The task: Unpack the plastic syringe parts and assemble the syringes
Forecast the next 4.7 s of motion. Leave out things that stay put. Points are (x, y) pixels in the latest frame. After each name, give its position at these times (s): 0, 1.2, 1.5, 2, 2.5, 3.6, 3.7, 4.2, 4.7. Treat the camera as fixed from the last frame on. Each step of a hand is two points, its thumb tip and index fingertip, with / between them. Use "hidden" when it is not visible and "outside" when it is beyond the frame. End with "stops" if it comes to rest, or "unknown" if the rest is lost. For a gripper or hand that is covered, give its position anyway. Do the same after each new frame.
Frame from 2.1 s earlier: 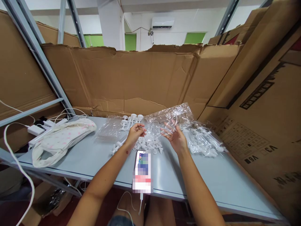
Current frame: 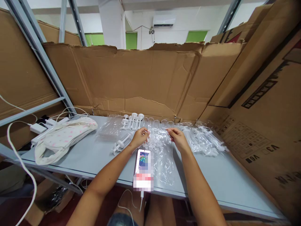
clear plastic bag: (161, 156) (156, 148) (159, 129) (159, 129) (157, 120) (152, 119) stops
left hand: (151, 133)/(149, 134) (146, 129)/(146, 129) (149, 131)/(147, 132) (146, 129)/(146, 128) (146, 129)/(145, 129) (147, 127)/(149, 128) (147, 126)/(149, 128) (145, 128)/(147, 124) (145, 128)/(147, 124)
right hand: (168, 130)/(167, 130) (166, 129)/(165, 130) (175, 126)/(170, 124) (168, 129)/(166, 128) (164, 131)/(163, 132) (162, 132)/(159, 129) (162, 131)/(159, 131) (161, 132)/(161, 130) (162, 132)/(164, 127)

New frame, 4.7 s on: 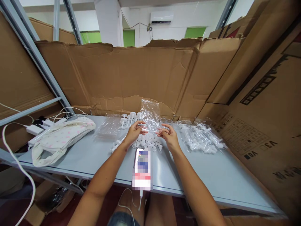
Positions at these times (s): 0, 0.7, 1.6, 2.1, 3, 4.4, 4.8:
clear plastic bag: (150, 116) (151, 122) (148, 110) (108, 120) (111, 127) (108, 126) (108, 126)
clear syringe barrel: (119, 143) (119, 143) (119, 143) (119, 143) (119, 143) (151, 132) (159, 131)
white syringe plunger: (112, 149) (112, 149) (112, 149) (112, 149) (112, 149) (146, 116) (173, 127)
white syringe nozzle cap: hidden hidden hidden (129, 135) (129, 135) hidden (150, 133)
left hand: (143, 127)/(145, 123) (143, 132)/(143, 122) (135, 127)/(140, 121) (98, 129)/(98, 119) (105, 129)/(106, 126) (149, 132)/(157, 131) (150, 132)/(150, 128)
right hand: (160, 130)/(162, 125) (160, 133)/(161, 123) (161, 130)/(166, 117) (164, 128)/(165, 120) (161, 130)/(159, 126) (156, 137)/(149, 135) (156, 135)/(156, 129)

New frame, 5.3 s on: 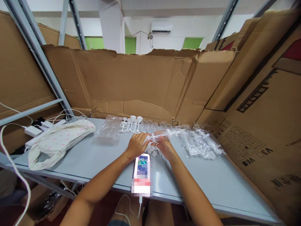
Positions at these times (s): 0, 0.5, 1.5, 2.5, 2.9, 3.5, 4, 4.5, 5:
left hand: (149, 141)/(150, 136) (151, 143)/(147, 141) (151, 143)/(149, 137) (152, 143)/(150, 140) (151, 145)/(148, 145) (151, 144)/(148, 139) (146, 135)/(145, 149) (148, 137)/(147, 144) (150, 141)/(148, 135)
right hand: (161, 136)/(156, 134) (155, 137)/(154, 137) (155, 138)/(155, 134) (157, 137)/(155, 133) (157, 137)/(153, 135) (158, 137)/(155, 133) (157, 140)/(155, 133) (159, 136)/(158, 133) (160, 136)/(159, 132)

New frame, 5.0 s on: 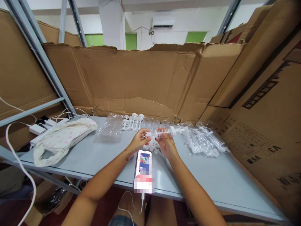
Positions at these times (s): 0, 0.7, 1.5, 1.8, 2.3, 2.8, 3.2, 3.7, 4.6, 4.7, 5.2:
clear syringe barrel: (163, 131) (164, 131) (163, 133) (154, 143) (152, 144) (150, 141) (150, 140) (157, 139) (159, 139) (159, 139) (171, 127)
white syringe plunger: (177, 130) (177, 130) (175, 126) (148, 128) (147, 134) (143, 132) (134, 126) (128, 114) (128, 118) (128, 118) (125, 119)
white syringe nozzle cap: (148, 134) (140, 130) (135, 132) hidden hidden hidden hidden hidden hidden hidden hidden
left hand: (152, 138)/(149, 133) (141, 132)/(141, 131) (136, 133)/(138, 130) (146, 135)/(152, 129) (148, 133)/(151, 135) (140, 126)/(143, 126) (130, 118)/(132, 118) (133, 114)/(134, 111) (128, 126)/(130, 126) stops
right hand: (162, 133)/(161, 130) (163, 132)/(162, 129) (161, 134)/(159, 133) (157, 138)/(149, 142) (147, 140)/(148, 144) (149, 141)/(150, 143) (148, 143)/(150, 144) (153, 136)/(155, 140) (153, 136)/(155, 140) (153, 136)/(155, 140) (167, 132)/(171, 125)

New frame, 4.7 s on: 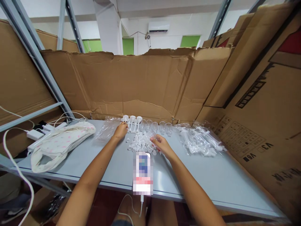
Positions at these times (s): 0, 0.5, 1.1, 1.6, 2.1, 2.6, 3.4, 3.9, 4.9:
clear syringe barrel: (155, 141) (167, 129) (168, 126) (170, 129) stops
clear plastic bag with white parts: hidden hidden hidden (192, 141) (192, 141) (192, 141) (190, 141) (184, 122) (140, 125)
clear syringe with white plunger: hidden hidden hidden hidden hidden hidden (188, 142) (180, 123) (140, 125)
left hand: (126, 129)/(129, 129) (126, 129)/(128, 128) (124, 131)/(121, 127) (122, 133)/(120, 127) (123, 130)/(123, 125) (129, 130)/(130, 126) (130, 133)/(132, 130) (142, 128)/(141, 122) (135, 125)/(132, 120)
right hand: (151, 138)/(153, 141) (165, 133)/(169, 126) (157, 130)/(163, 123) (159, 129)/(164, 124) (191, 136)/(201, 134) (202, 139)/(208, 140) (186, 140)/(192, 140) (183, 129)/(190, 126) (164, 130)/(160, 129)

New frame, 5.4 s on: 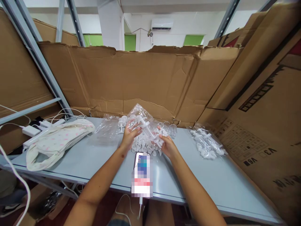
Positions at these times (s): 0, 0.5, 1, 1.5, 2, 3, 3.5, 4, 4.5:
clear plastic bag with white parts: (145, 126) (152, 125) (154, 125) (154, 127) (154, 125) (154, 133) (155, 133) (155, 135) (156, 131)
clear syringe with white plunger: (146, 128) (152, 126) (153, 128) (152, 128) (152, 128) (151, 134) (149, 137) (148, 140) (146, 132)
left hand: (140, 127)/(134, 120) (131, 123)/(131, 120) (134, 126)/(135, 124) (129, 124)/(130, 123) (125, 122)/(124, 123) (135, 127)/(136, 125) (136, 136)/(137, 131) (138, 139)/(141, 132) (133, 126)/(134, 124)
right hand: (159, 135)/(158, 127) (165, 132)/(163, 129) (165, 133)/(163, 128) (164, 133)/(163, 129) (166, 132)/(166, 127) (164, 135)/(162, 130) (165, 136)/(162, 131) (165, 136)/(161, 131) (167, 134)/(164, 129)

